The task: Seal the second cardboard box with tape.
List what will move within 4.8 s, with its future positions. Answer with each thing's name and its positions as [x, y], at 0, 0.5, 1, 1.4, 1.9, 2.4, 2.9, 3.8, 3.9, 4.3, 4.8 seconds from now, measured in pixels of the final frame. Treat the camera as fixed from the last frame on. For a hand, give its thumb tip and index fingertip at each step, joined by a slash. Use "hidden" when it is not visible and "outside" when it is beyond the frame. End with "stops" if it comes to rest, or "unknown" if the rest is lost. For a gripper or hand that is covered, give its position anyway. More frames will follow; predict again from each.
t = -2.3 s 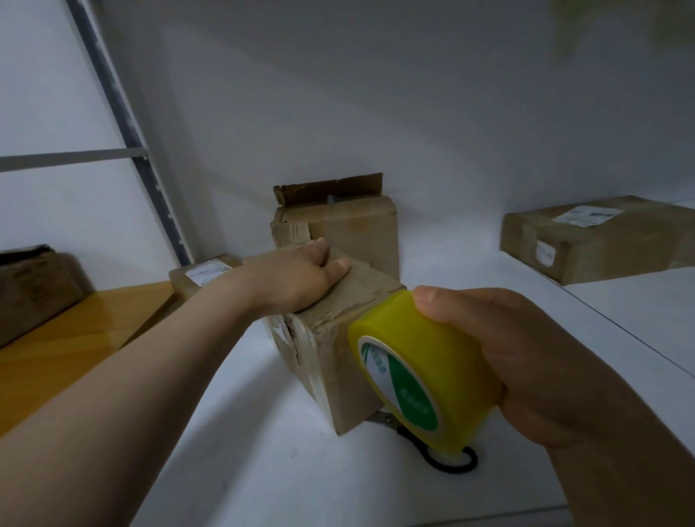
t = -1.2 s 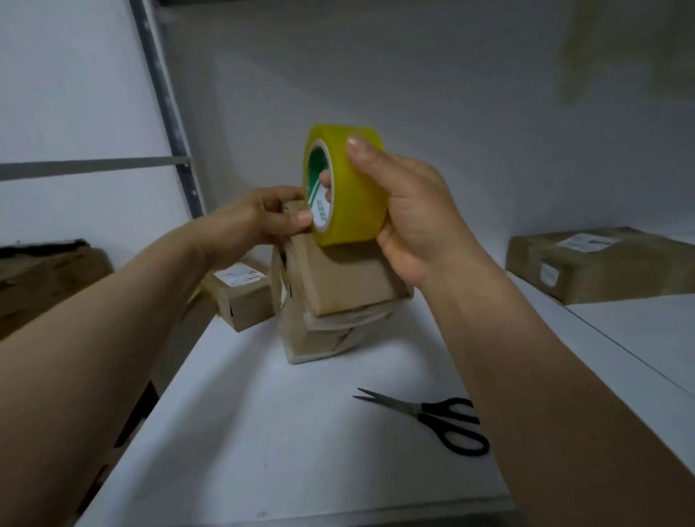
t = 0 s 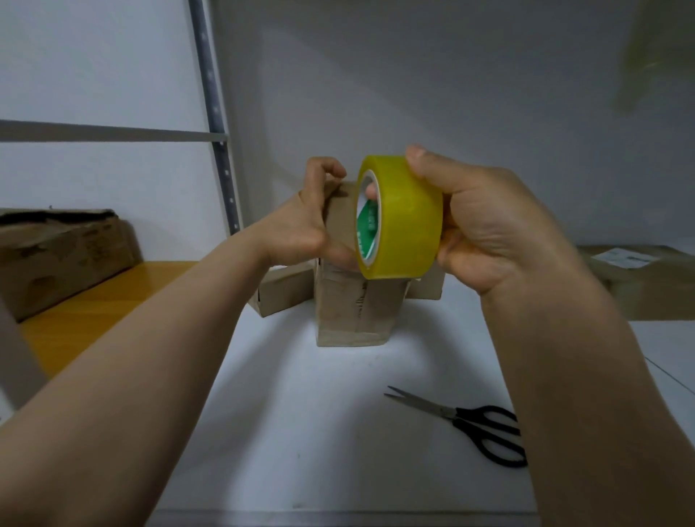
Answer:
yellow packing tape roll: [399, 217] [393, 282] [384, 264] [373, 189] [374, 222] [393, 246] [430, 331] [437, 344] [437, 350] [432, 361] [429, 376]
small taped cardboard box with label: [356, 277] [348, 270] [379, 296] [379, 301] [384, 340] [383, 334] [383, 332] [386, 339] [385, 339] [383, 335] [387, 328]
left hand: [364, 261]/[345, 177] [358, 256]/[366, 198] [359, 214]/[367, 197] [341, 186]/[345, 198] [398, 326]/[364, 220] [399, 339]/[353, 252] [389, 316]/[360, 237] [404, 329]/[411, 275] [404, 328]/[415, 279] [394, 331]/[414, 274] [429, 249]/[413, 266]
right hand: [402, 152]/[389, 175] [400, 232]/[387, 249] [407, 221]/[376, 235] [376, 155]/[358, 174] [368, 202]/[359, 211] [378, 185]/[373, 204] [429, 252]/[435, 281] [442, 272]/[436, 294] [444, 278]/[438, 298] [452, 291]/[430, 317] [422, 322]/[407, 339]

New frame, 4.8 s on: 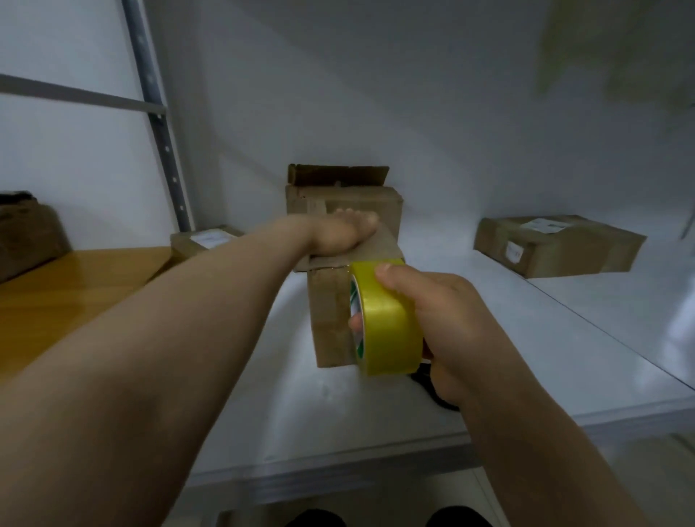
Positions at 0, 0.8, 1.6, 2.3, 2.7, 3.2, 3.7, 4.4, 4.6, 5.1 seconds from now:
yellow packing tape roll: [386, 317] [389, 298] [357, 140] [402, 231] [389, 270] [385, 273] [377, 275] [363, 287] [361, 285] [353, 283]
small taped cardboard box with label: [345, 293] [334, 322] [339, 228] [331, 224] [340, 211] [344, 205] [338, 202] [352, 213] stops
black-handled scissors: [430, 382] [430, 382] [430, 382] [430, 382] [430, 382] [430, 382] [430, 382] [430, 382] [430, 382] [434, 351]
left hand: [381, 215]/[367, 233] [333, 278]/[355, 243] [376, 257]/[348, 154] [362, 242]/[362, 144] [360, 221]/[368, 160] [372, 215]/[388, 180] [326, 221]/[322, 232] [342, 227]/[337, 224] [346, 223]/[343, 220] [354, 217]/[345, 222]
right hand: [377, 268]/[364, 288] [390, 236]/[366, 260] [354, 66]/[345, 100] [385, 154]/[364, 191] [388, 204]/[365, 235] [379, 210]/[356, 238] [374, 226]/[346, 243] [398, 287]/[395, 311] [432, 353]/[429, 349] [471, 364]/[456, 347]

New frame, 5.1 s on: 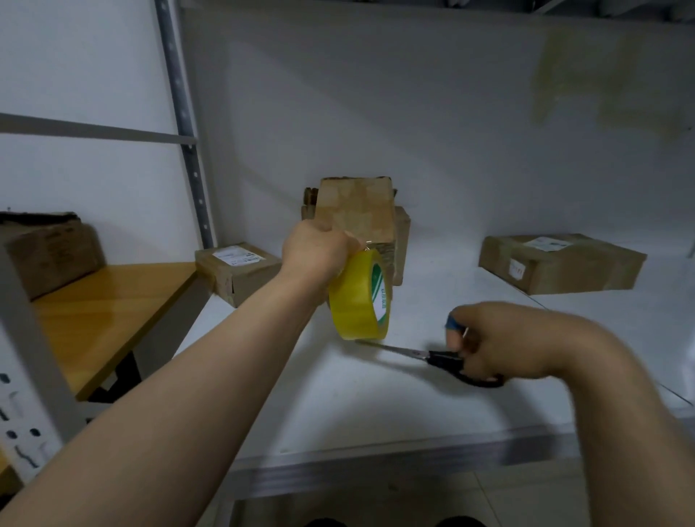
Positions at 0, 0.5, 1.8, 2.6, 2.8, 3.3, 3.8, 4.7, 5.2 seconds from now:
yellow packing tape roll: [359, 294] [361, 290] [353, 282] [351, 285] [343, 290] [364, 314] [355, 330] [342, 339] [279, 287]
black-handled scissors: [432, 358] [449, 239] [426, 243] [398, 237] [407, 247] [454, 292] [418, 352] [409, 357] [409, 357]
left hand: [360, 236]/[353, 241] [352, 233]/[346, 235] [347, 238]/[347, 236] [354, 238]/[342, 233] [353, 244]/[346, 239] [371, 273]/[371, 273] [359, 288]/[361, 287] [366, 310]/[354, 300] [333, 302]/[320, 243]
right hand: [466, 369]/[451, 353] [477, 259]/[456, 255] [455, 243]/[430, 262] [425, 243]/[415, 250] [433, 256]/[414, 264] [485, 314]/[458, 300] [438, 363]/[425, 356] [346, 288]/[353, 296] [332, 286]/[349, 300]

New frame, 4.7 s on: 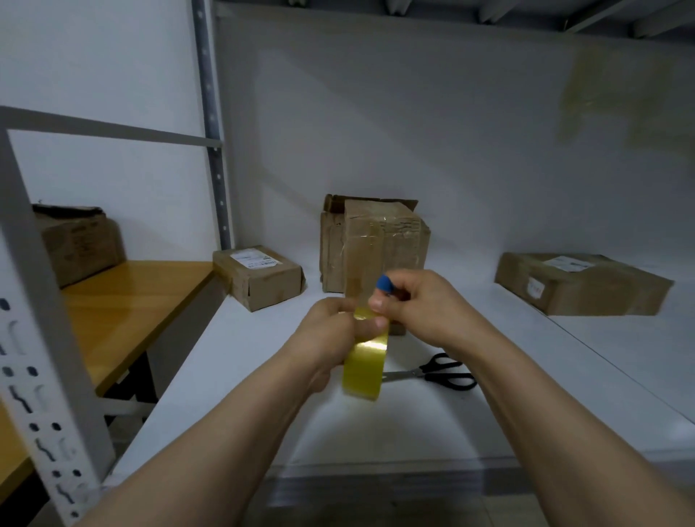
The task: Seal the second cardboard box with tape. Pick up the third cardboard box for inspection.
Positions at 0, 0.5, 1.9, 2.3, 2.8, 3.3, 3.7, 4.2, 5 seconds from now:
yellow packing tape roll: [366, 354] [307, 297] [298, 314] stops
small taped cardboard box with label: [381, 261] [381, 261] [382, 255] [392, 249] [408, 294] [390, 296] [417, 257] [465, 305] [509, 271]
left hand: [385, 324]/[372, 312] [353, 314]/[344, 253] [379, 250]/[391, 206] [404, 260]/[391, 197] [391, 212]/[394, 233] [347, 238]/[327, 261] [360, 250]/[358, 260] [411, 271]/[399, 321] [408, 250]/[414, 253]
right hand: [367, 300]/[374, 309] [352, 296]/[368, 312] [393, 223]/[391, 220] [403, 215]/[416, 189] [460, 231]/[447, 248] [422, 255]/[425, 246] [402, 267]/[431, 200] [416, 305]/[436, 279] [497, 281]/[484, 265]

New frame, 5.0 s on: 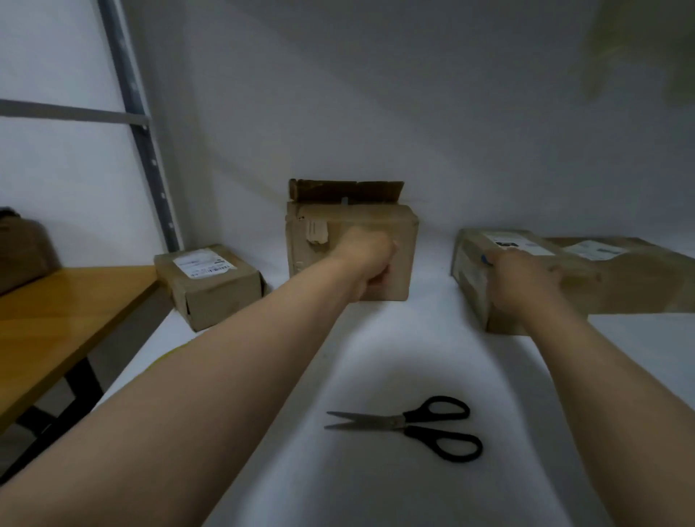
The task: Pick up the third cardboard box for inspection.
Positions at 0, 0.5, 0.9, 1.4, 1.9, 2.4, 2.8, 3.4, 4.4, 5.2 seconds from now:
small taped cardboard box with label: [519, 280] [485, 268] stops
torn cardboard box with loose flaps: [352, 246] [340, 245] [354, 265] [361, 267] [341, 282] [344, 274] [329, 244] [343, 269] [355, 227] [340, 311]
left hand: [385, 250]/[392, 255] [289, 243]/[271, 222] [285, 234]/[282, 228] [319, 302]/[320, 225] [288, 256]/[289, 230] [276, 237]/[297, 280] [269, 248]/[287, 301] [319, 303]/[303, 218] [331, 314]/[312, 229] [300, 323]/[290, 244]
right hand: [502, 283]/[485, 261] [387, 241]/[405, 206] [414, 242]/[424, 224] [417, 276]/[448, 222] [399, 227]/[418, 219] [438, 205]/[417, 178] [415, 189]/[387, 194] [441, 195]/[409, 229] [470, 225]/[475, 195] [417, 242]/[423, 233]

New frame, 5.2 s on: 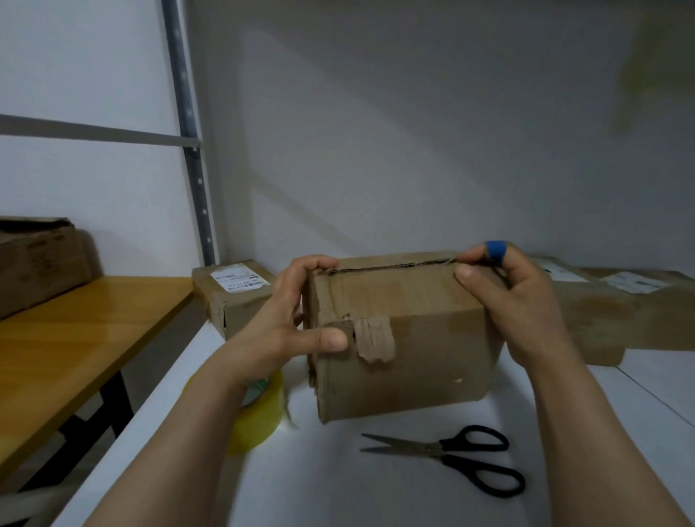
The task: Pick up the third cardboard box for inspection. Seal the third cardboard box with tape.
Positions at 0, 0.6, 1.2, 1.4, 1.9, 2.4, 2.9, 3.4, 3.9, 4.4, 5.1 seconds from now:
yellow packing tape roll: [248, 407] [248, 407] [248, 407] [248, 407] [248, 407] [248, 407] [248, 407] [248, 407] [214, 422] [196, 305] hidden
torn cardboard box with loose flaps: [404, 335] [402, 338] [401, 334] [404, 335] [406, 323] [381, 341] [382, 342] [386, 337] [377, 345] [370, 347] [370, 347]
left hand: [352, 343]/[337, 265] [345, 267]/[341, 287] [361, 343]/[344, 269] [356, 329]/[341, 267] [342, 274]/[339, 284] [352, 285]/[335, 320] [362, 303]/[352, 277] [326, 287]/[317, 263] [243, 364]/[249, 346] [217, 266]/[213, 259] [306, 229]/[327, 212]
right hand: [460, 268]/[467, 260] [451, 269]/[444, 270] [452, 243]/[443, 266] [470, 259]/[450, 268] [426, 227]/[433, 243] [371, 272]/[382, 274] [365, 278]/[370, 279] [366, 280]/[367, 284] [340, 250]/[342, 263] [322, 276]/[335, 313] [355, 312]/[345, 248]

